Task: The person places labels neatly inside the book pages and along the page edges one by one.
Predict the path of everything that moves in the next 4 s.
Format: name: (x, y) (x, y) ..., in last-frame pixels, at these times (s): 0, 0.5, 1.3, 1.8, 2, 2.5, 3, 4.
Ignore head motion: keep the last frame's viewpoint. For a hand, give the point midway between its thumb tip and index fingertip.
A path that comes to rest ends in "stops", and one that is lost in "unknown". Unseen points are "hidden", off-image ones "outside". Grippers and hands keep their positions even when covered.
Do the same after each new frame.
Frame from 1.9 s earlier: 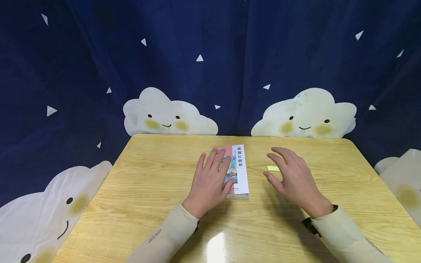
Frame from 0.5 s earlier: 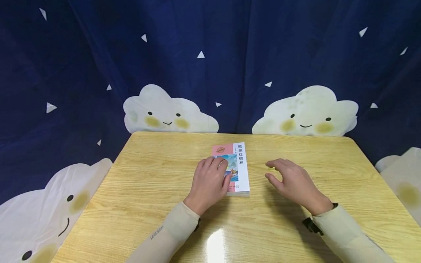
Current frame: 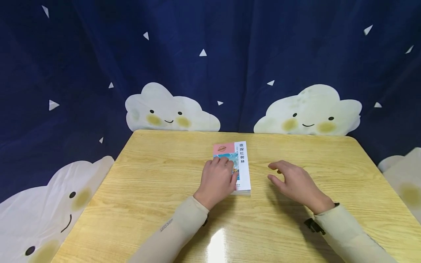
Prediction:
left hand: (235, 171) (243, 171) (248, 180) (248, 181) (248, 182) (247, 180) (246, 179) (247, 176)
right hand: (270, 172) (270, 174) (273, 176) (271, 177) (271, 177) (273, 177) (274, 178) (276, 180)

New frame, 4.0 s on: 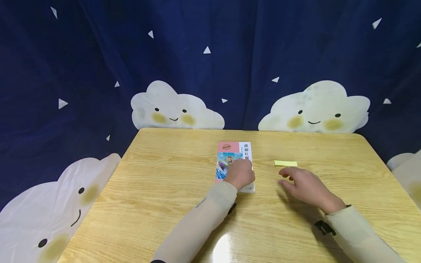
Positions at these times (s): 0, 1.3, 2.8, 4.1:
paperback book with pink illustrated cover: (235, 164) (244, 163) (243, 166) (236, 163)
left hand: (251, 174) (255, 169) (228, 159) (208, 165)
right hand: (281, 178) (280, 176) (275, 174) (237, 167)

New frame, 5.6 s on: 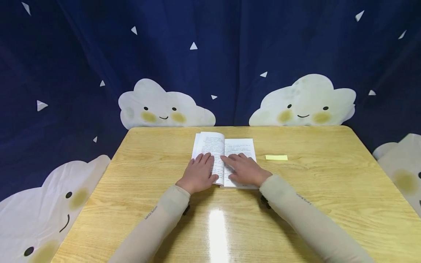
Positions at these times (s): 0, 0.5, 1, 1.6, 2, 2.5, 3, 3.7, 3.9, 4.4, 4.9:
right hand: (227, 166) (231, 169) (234, 168) (235, 168) (235, 168) (244, 164) (271, 151) (278, 152) (276, 153) stops

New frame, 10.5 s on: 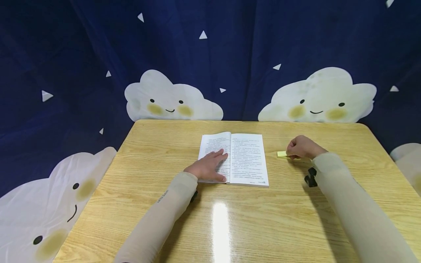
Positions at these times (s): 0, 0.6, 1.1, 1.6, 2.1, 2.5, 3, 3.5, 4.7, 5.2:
yellow sticky label: (283, 153) (283, 154) (281, 150) (275, 145) (267, 141) (265, 140) (262, 140) (261, 141) (264, 142) (265, 143)
right hand: (290, 154) (289, 154) (284, 150) (277, 144) (271, 140) (268, 139) (265, 140) (264, 141) (268, 137) (266, 142)

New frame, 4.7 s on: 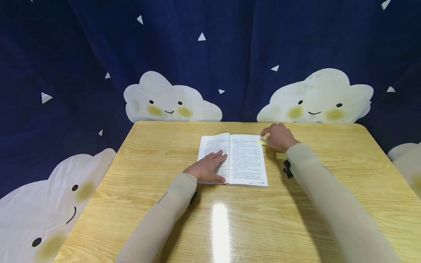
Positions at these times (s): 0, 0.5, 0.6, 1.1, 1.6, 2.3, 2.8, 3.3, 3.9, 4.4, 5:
right hand: (267, 138) (265, 143) (264, 143) (265, 145) (266, 146) (280, 142) (291, 147) (291, 151) (289, 156) stops

